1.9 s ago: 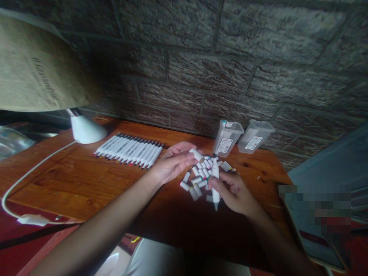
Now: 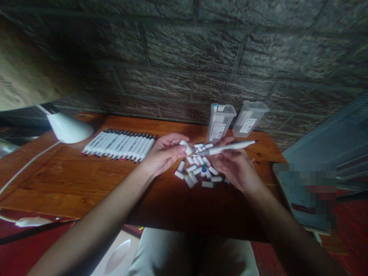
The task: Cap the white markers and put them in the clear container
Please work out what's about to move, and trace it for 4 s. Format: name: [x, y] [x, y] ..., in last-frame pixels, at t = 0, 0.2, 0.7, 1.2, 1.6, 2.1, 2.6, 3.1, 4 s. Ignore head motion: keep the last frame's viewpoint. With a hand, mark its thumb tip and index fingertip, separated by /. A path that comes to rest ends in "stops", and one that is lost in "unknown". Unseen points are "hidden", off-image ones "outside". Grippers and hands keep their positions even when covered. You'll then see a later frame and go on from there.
white dual-tip marker: [225, 148] [229, 149] [228, 152] [233, 143] [224, 148] [222, 153] [226, 150] [227, 156] [195, 130]
white marker cap: [186, 147] [184, 146] [183, 145] [193, 148] [195, 151] [198, 158] [203, 155] [203, 157] hidden
left hand: [186, 149]/[187, 140] [184, 148]/[184, 140] [182, 146]/[183, 137] [198, 155]/[198, 146] [198, 157]/[200, 148] [202, 165]/[201, 160] [201, 154]/[207, 154] [198, 157]/[205, 154] [181, 132]/[180, 137]
right hand: [222, 151]/[221, 148] [226, 153]/[227, 150] [226, 154]/[227, 153] [225, 139]/[220, 144] [215, 146]/[211, 157] [215, 147]/[220, 163] [219, 144]/[224, 158] unknown

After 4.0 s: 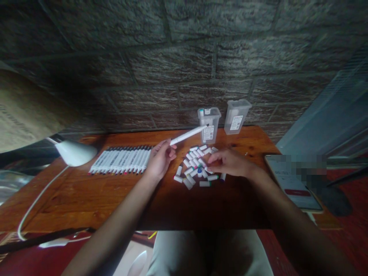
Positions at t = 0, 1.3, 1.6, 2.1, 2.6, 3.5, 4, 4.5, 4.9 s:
white dual-tip marker: [185, 136] [191, 139] [192, 140] [196, 144] [200, 154] [200, 151] [195, 157] stops
white marker cap: hidden [218, 136] [217, 137] [214, 143] [216, 152] [214, 149] hidden hidden hidden
left hand: [173, 140]/[173, 145] [172, 140]/[174, 146] [173, 140]/[174, 146] [177, 146]/[179, 149] [184, 150]/[189, 155] [185, 152]/[182, 164] [187, 154]/[181, 166] [189, 158]/[182, 169] [188, 157]/[181, 170]
right hand: [209, 169]/[208, 169] [219, 139]/[218, 134] [219, 139]/[218, 135] [216, 138]/[216, 147] [217, 137]/[215, 151] [214, 140]/[208, 147] [209, 143]/[213, 163] [210, 145]/[216, 163] [210, 146]/[210, 166]

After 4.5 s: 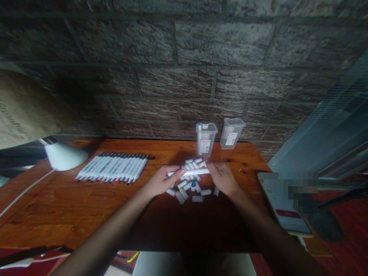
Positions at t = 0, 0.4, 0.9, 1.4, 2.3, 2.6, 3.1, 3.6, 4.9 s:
white dual-tip marker: [192, 172] [190, 174] [192, 173] [188, 162] [193, 162] [208, 150] [215, 114] [223, 117] [187, 143]
left hand: [184, 171]/[176, 182] [183, 170]/[175, 183] [184, 172]/[175, 183] [181, 163]/[179, 165] [185, 170]/[184, 166] [184, 168]/[183, 165] [180, 166]/[182, 166] [178, 165]/[181, 165] [171, 157]/[173, 151]
right hand: [205, 160]/[211, 178] [205, 160]/[204, 181] [204, 160]/[209, 180] [205, 156]/[206, 163] [203, 164]/[202, 153] [223, 146]/[225, 139] [226, 99]/[230, 99] [244, 94]/[240, 86] [207, 136]/[204, 127]

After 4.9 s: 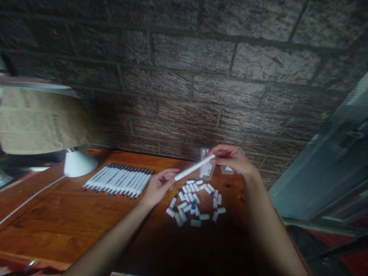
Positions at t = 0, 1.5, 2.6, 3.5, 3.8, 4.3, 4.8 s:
white dual-tip marker: [195, 167] [215, 144] [207, 157] hidden hidden hidden hidden
left hand: [178, 177]/[179, 171] [173, 171]/[178, 172] [179, 179]/[179, 179] [159, 180]/[155, 183] [173, 173]/[173, 174] [171, 175]/[174, 171] [175, 177]/[176, 170]
right hand: [212, 164]/[210, 156] [211, 149]/[212, 146] [209, 151]/[207, 151] [218, 170]/[216, 179] [218, 173]/[215, 178] [208, 190]/[207, 191] [202, 188]/[202, 190]

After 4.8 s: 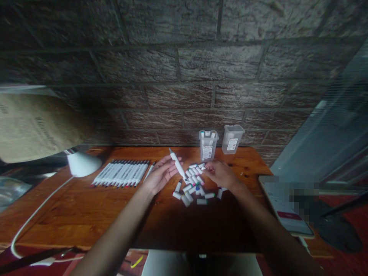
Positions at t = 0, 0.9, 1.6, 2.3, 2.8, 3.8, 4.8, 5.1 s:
white dual-tip marker: [178, 165] [171, 160] [170, 158] [168, 163] [172, 164] [172, 159] [173, 163] [175, 164]
left hand: [175, 164]/[176, 157] [169, 158]/[168, 155] [166, 157]/[167, 153] [167, 157]/[164, 158] [173, 162]/[170, 160] [169, 157]/[173, 152] [172, 163]/[175, 151] [174, 165]/[177, 153]
right hand: [204, 170]/[205, 172] [199, 169]/[196, 166] [197, 168]/[196, 162] [196, 169]/[195, 166] [196, 167]/[197, 164] [196, 172]/[195, 166] [188, 181]/[186, 177] [188, 183]/[186, 177]

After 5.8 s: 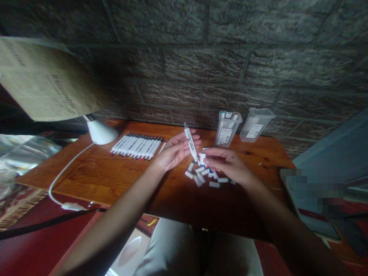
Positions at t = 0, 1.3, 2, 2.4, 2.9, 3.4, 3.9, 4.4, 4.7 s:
white dual-tip marker: [191, 143] [187, 138] [188, 139] [191, 139] [192, 140] [194, 145] [198, 152] stops
left hand: [189, 141]/[193, 129] [189, 138]/[188, 135] [190, 137]/[191, 133] [192, 141]/[195, 133] [193, 139]/[194, 137] [195, 142]/[197, 140] [200, 150]/[202, 146] stops
right hand: [204, 161]/[200, 154] [212, 158]/[211, 152] [225, 163]/[223, 160] [224, 162]/[221, 161] [224, 164]/[221, 161] [214, 151]/[210, 147] [211, 150]/[211, 148] [208, 151]/[215, 149] [200, 158]/[211, 157]

